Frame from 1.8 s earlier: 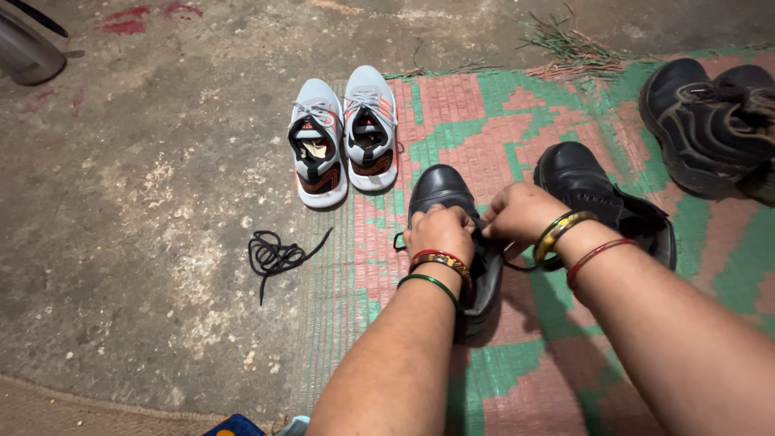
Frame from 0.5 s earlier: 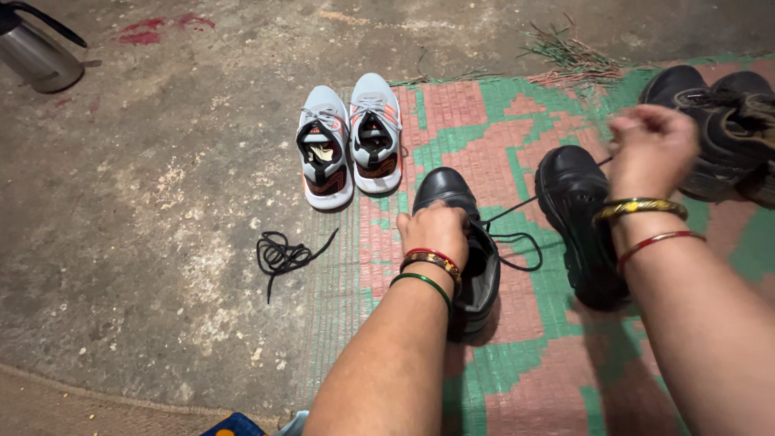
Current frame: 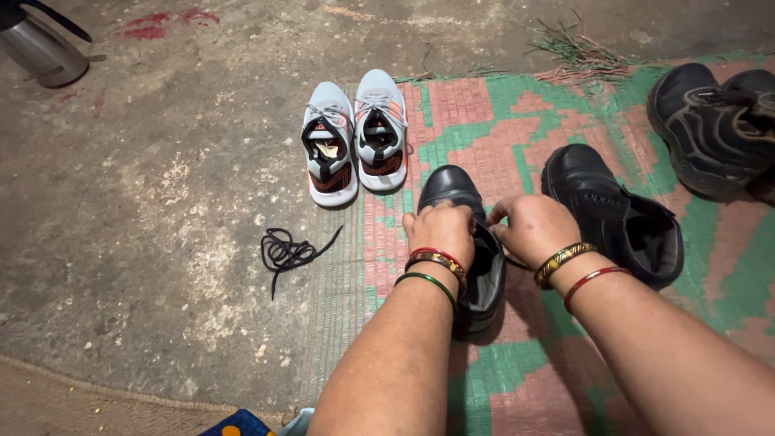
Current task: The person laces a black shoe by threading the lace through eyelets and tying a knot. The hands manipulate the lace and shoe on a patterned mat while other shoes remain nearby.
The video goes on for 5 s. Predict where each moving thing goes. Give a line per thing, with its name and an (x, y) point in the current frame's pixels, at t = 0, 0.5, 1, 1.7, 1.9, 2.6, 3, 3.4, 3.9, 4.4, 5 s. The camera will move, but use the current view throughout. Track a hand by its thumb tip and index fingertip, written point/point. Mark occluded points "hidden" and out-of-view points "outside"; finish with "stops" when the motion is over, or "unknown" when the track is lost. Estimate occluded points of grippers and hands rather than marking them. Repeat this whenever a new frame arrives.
black shoelace: (487, 225) (511, 237) (520, 254) (498, 227) (502, 231) (490, 175) (502, 173) (476, 218) (499, 224) (492, 223) (501, 231)
left hand: (459, 227)/(469, 228) (435, 201)/(442, 187) (468, 230)/(456, 212) (453, 207)/(447, 202) (450, 207)/(442, 197) (487, 169)/(491, 170) (407, 209)/(408, 206) (453, 192)/(444, 190) (450, 168)/(454, 184) (446, 161)/(450, 193) (471, 238)/(445, 229)
right hand: (495, 231)/(494, 219) (555, 239)/(555, 237) (542, 280)/(553, 283) (502, 230)/(503, 217) (503, 217)/(512, 231) (503, 130)/(510, 136) (535, 131)/(538, 143) (473, 179)/(467, 159) (459, 177)/(454, 170) (454, 181)/(462, 179) (483, 208)/(485, 208)

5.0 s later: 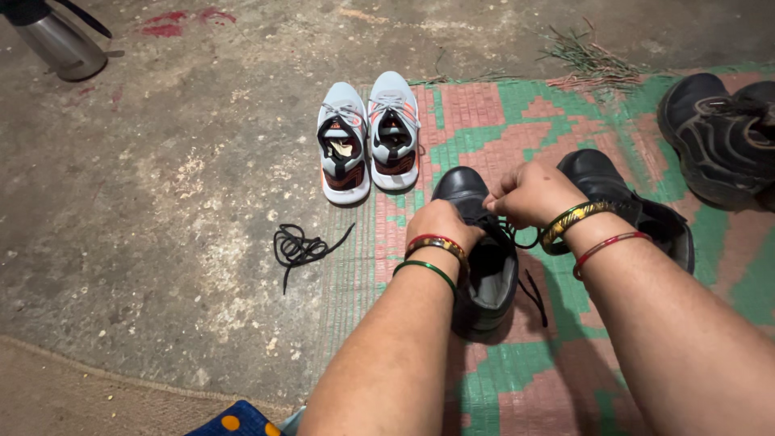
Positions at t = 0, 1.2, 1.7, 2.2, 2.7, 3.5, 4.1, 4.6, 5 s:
black shoelace: (509, 230) (464, 225) (456, 224) (460, 223) (464, 225) (456, 218) (426, 239) (422, 216) (437, 204)
left hand: (479, 236)/(453, 226) (438, 225)/(432, 222) (438, 217)/(440, 220) (446, 230)/(454, 219) (443, 219)/(447, 213) (433, 187)/(440, 187) (406, 204)/(399, 205) (387, 200)/(384, 204) (404, 182)/(410, 178)
right hand: (492, 207)/(494, 207) (473, 218)/(474, 204) (465, 226)/(470, 216) (470, 227)/(472, 216) (474, 225)/(470, 213) (476, 228)/(472, 217) (475, 230)/(474, 220) (478, 228)/(473, 218) (486, 224)/(479, 204)

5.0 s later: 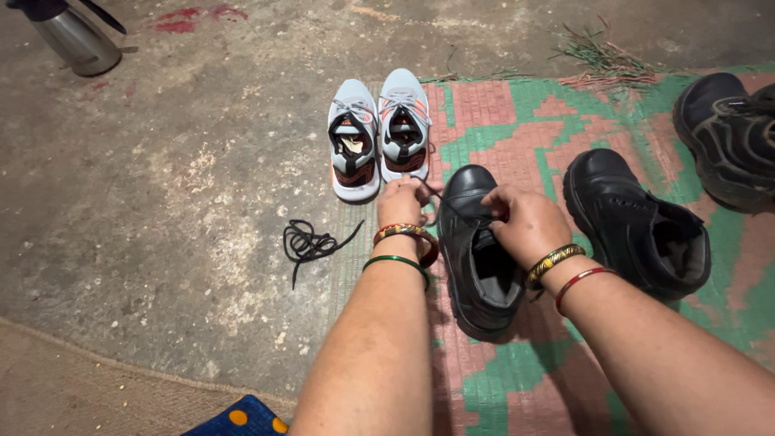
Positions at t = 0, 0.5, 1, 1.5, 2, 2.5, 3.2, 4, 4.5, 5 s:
black leather shoe: (478, 251) (477, 250) (485, 247) (486, 248) (488, 245) (485, 248) (496, 236) (498, 212) stops
black shoelace: (446, 203) (450, 232) (486, 227) (484, 225) (505, 228) (509, 238) (500, 209) (508, 185) (508, 182) (499, 200)
left hand: (412, 181)/(419, 177) (407, 208)/(397, 203) (484, 223)/(470, 200) (464, 227)/(467, 210) (488, 222)/(459, 226) (480, 231)/(473, 231) (467, 204)/(468, 209) (492, 176)/(474, 182) (487, 189)/(453, 180) (489, 202)/(447, 173)
right hand: (494, 224)/(488, 203) (496, 231)/(499, 220) (497, 231)/(498, 221) (499, 224)/(502, 213) (517, 230)/(519, 231) (512, 233)/(520, 243) (514, 218)/(517, 210) (512, 183)/(511, 186) (528, 187)/(526, 187) (504, 215)/(511, 201)

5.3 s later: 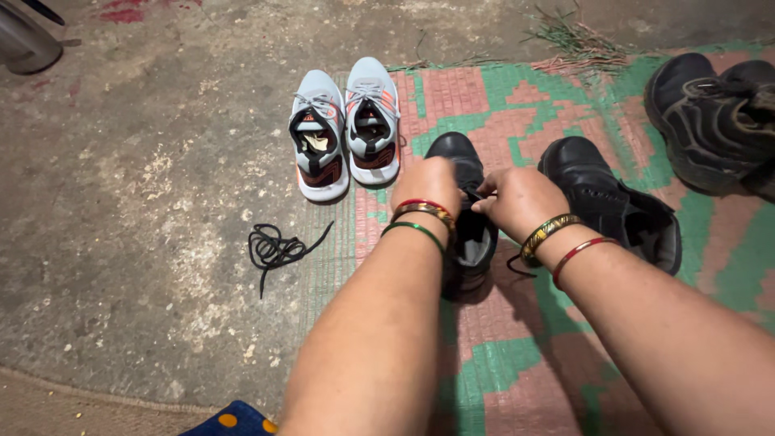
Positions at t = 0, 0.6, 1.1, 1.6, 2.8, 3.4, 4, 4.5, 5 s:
black shoelace: (472, 195) (462, 192) (468, 184) (500, 251) (475, 196) (505, 204) (495, 156) (490, 177) (501, 205)
left hand: (456, 195)/(446, 180) (458, 205)/(446, 198) (439, 191)/(417, 196) (435, 135)/(449, 137) (462, 193)/(462, 185) (500, 180)/(490, 152) (441, 173)/(437, 177) (471, 162)/(462, 155) (464, 143)/(454, 153)
right hand: (478, 209)/(485, 193) (476, 196)/(477, 187) (498, 180)/(507, 171) (446, 210)/(435, 198) (482, 199)/(493, 204) (494, 165)/(486, 160) (537, 140)/(536, 122) (516, 158)/(499, 129) (497, 138)/(496, 141)

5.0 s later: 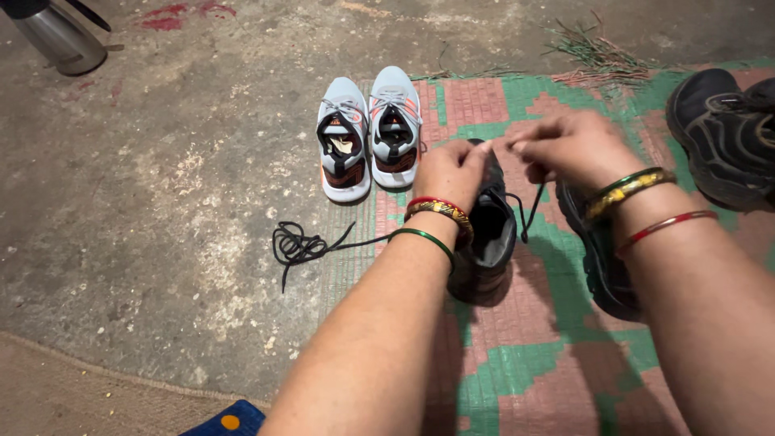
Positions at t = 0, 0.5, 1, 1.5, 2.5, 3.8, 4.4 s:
black shoelace: (521, 212) (483, 192) (513, 209) (502, 195) (468, 198) (470, 196) (461, 194)
left hand: (486, 150)/(475, 159) (471, 198)/(458, 194) (458, 199)/(458, 196) (480, 201)/(468, 195) (463, 198)/(457, 197) (465, 192)/(466, 183) (439, 186)/(443, 187)
right hand: (520, 146)/(518, 149) (488, 177)/(491, 181) (529, 160)/(529, 156) (503, 175)/(513, 183) (478, 201)/(485, 198) (477, 201)/(482, 198) (478, 204)/(492, 199)

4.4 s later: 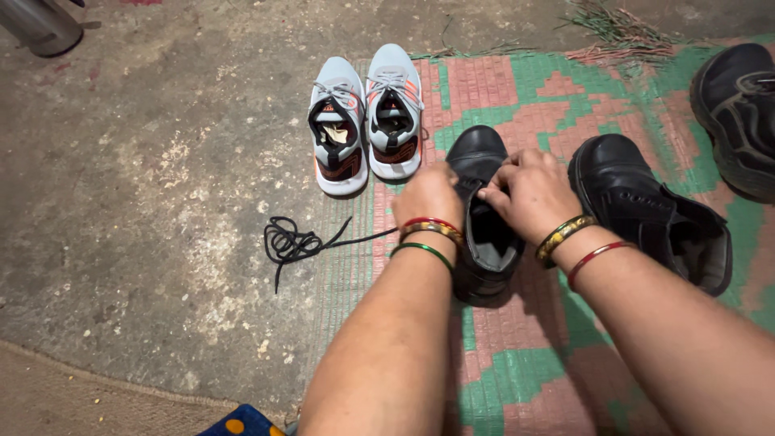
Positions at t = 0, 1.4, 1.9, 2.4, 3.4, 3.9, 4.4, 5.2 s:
black leather shoe: (482, 214) (475, 217) (480, 215) (480, 216) (482, 223) (482, 223) (482, 223) (487, 235)
black shoelace: (466, 185) (429, 211) (387, 232) (440, 192) (504, 126) (431, 216) (460, 188) (489, 203)
left hand: (442, 177)/(446, 178) (402, 246)/(396, 236) (459, 164)/(447, 166) (408, 165)/(413, 176) (468, 146)/(467, 159) (425, 135)/(422, 157) (454, 114)/(441, 127) (477, 175)/(473, 172)
right hand: (484, 196)/(499, 191) (497, 194)/(496, 182) (481, 195)/(478, 183) (477, 195)/(475, 187) (550, 70)/(529, 80) (575, 29)/(567, 27) (506, 137)/(498, 131) (508, 221)/(510, 205)

